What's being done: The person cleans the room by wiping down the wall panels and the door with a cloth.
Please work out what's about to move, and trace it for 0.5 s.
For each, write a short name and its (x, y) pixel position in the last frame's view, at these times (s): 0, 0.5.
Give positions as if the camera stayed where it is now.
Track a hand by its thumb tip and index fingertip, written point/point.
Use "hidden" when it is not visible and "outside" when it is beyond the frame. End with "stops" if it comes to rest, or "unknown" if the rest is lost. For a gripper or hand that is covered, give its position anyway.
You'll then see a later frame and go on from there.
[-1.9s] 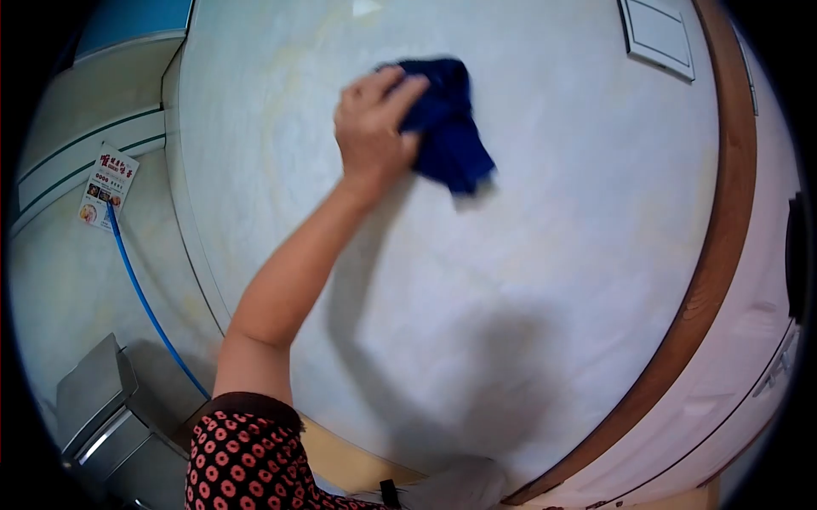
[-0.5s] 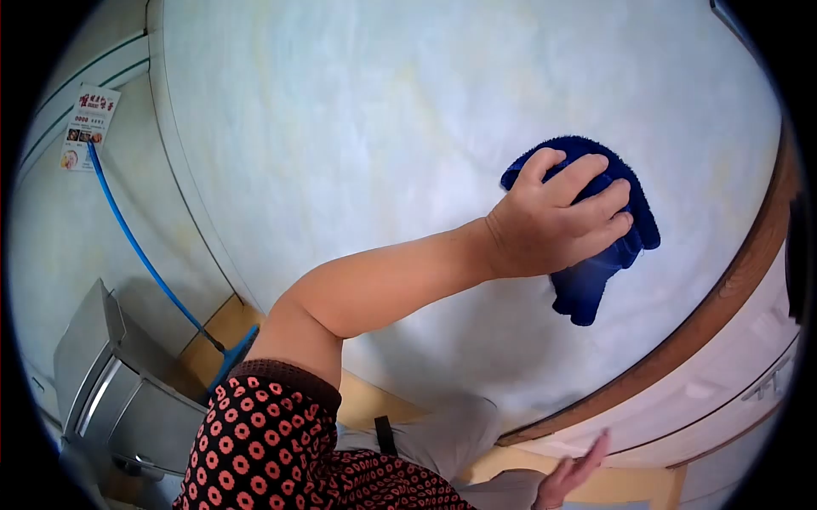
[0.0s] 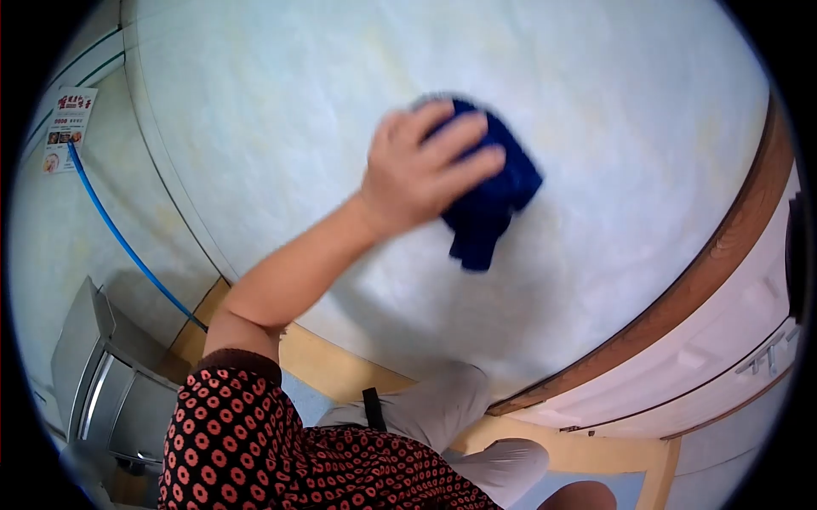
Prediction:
dark blue cloth: (518, 184) (483, 180)

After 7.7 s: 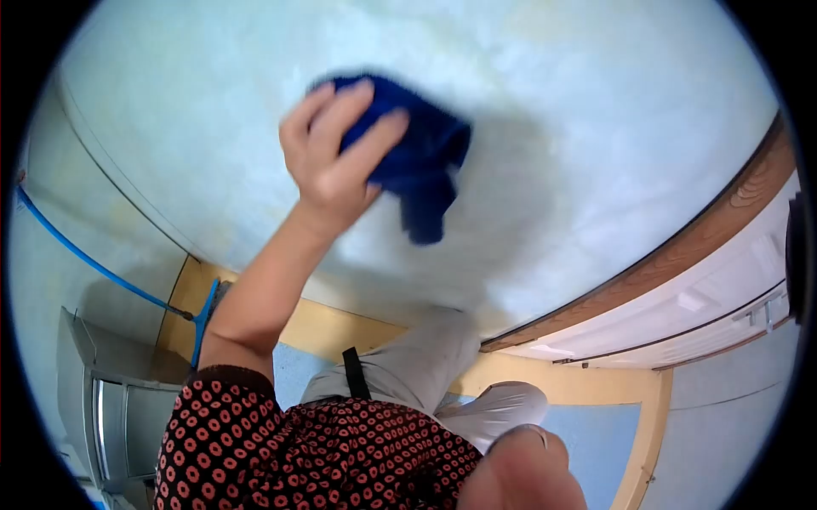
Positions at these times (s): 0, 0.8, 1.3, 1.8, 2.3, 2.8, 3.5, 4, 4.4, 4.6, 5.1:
dark blue cloth: (405, 143) (335, 170) (306, 184) (203, 48) (273, 229) (195, 91) (320, 227) (418, 258) (436, 233) (514, 186) (503, 298)
right hand: outside (523, 385)/(527, 385) (526, 385)/(529, 386) stops

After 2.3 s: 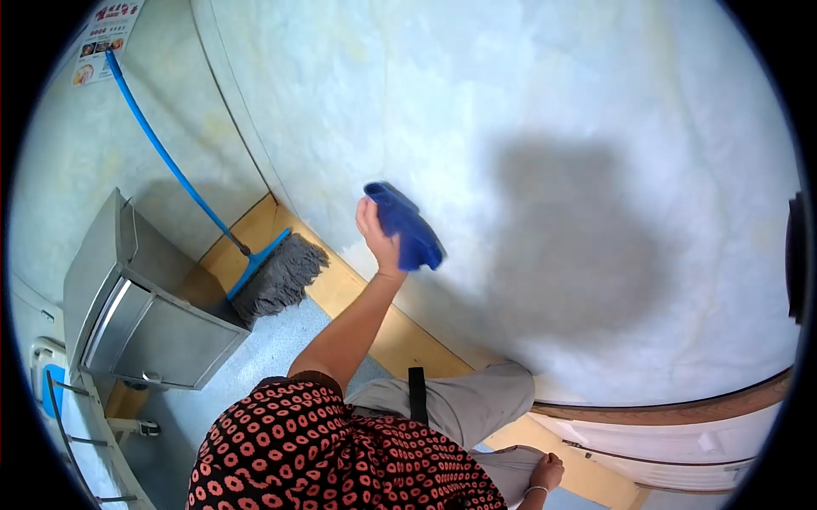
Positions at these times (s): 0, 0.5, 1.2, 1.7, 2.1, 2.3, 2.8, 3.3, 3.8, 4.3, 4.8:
dark blue cloth: (406, 228) (413, 48) (476, 260) (546, 326) (585, 319) (673, 319) (584, 383) (663, 390) (617, 383) (778, 176) (577, 340)
left hand: (399, 214)/(376, 196) (387, 23)/outside (478, 256)/(449, 226) (542, 328)/(557, 335) (576, 312)/(596, 312) (666, 313)/(686, 304) (579, 390)/(588, 396) (655, 396)/(666, 399) (606, 395)/(617, 396) unknown

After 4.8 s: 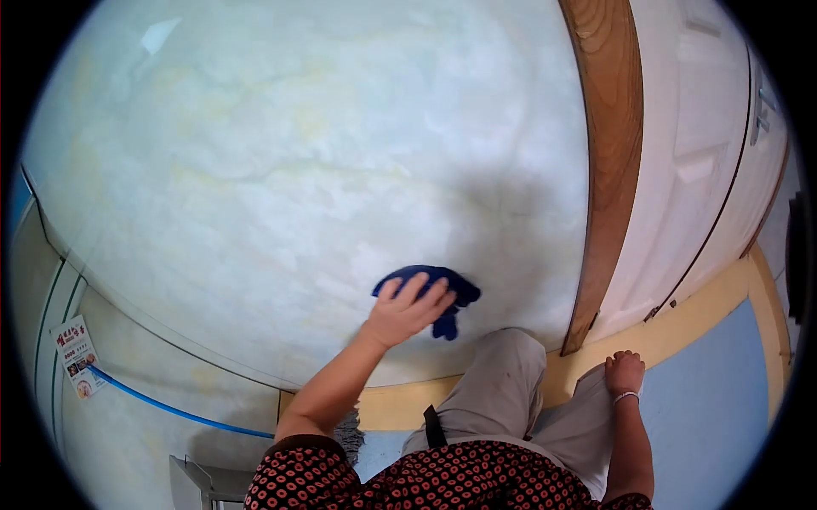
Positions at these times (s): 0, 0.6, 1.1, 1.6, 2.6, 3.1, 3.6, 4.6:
dark blue cloth: (433, 292) (299, 120) (423, 318) (366, 222) hidden (337, 296) (356, 235) (326, 205)
left hand: (432, 297)/(446, 290) (270, 134)/(268, 93) (427, 329)/(439, 322) (355, 225)/(351, 210) unknown

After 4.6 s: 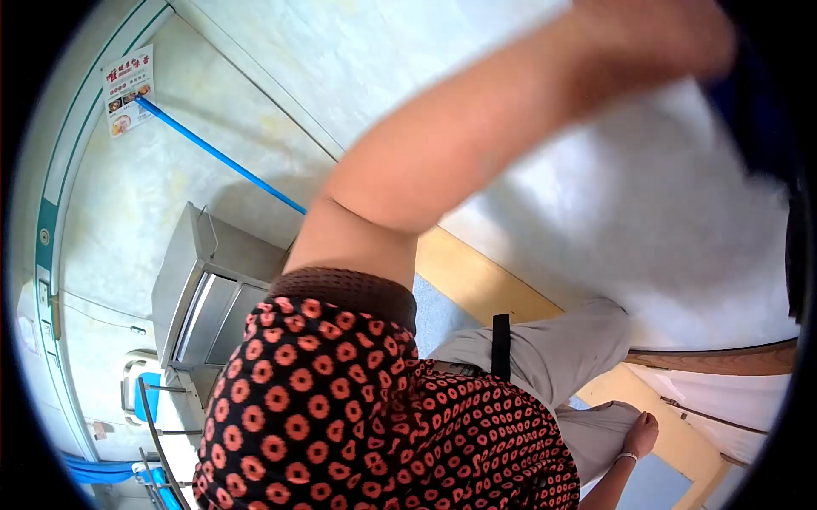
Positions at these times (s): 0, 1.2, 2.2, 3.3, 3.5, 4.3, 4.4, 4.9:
dark blue cloth: (753, 108) (505, 162) (697, 193) (700, 264) (730, 102) (680, 298) (693, 277) hidden
right hand: (646, 413)/(645, 417) (645, 414)/(645, 416) (643, 415)/(644, 419) (687, 397)/(692, 399) (667, 398)/(672, 397) (633, 413)/(635, 418) (630, 412)/(635, 414) (628, 405)/(633, 410)

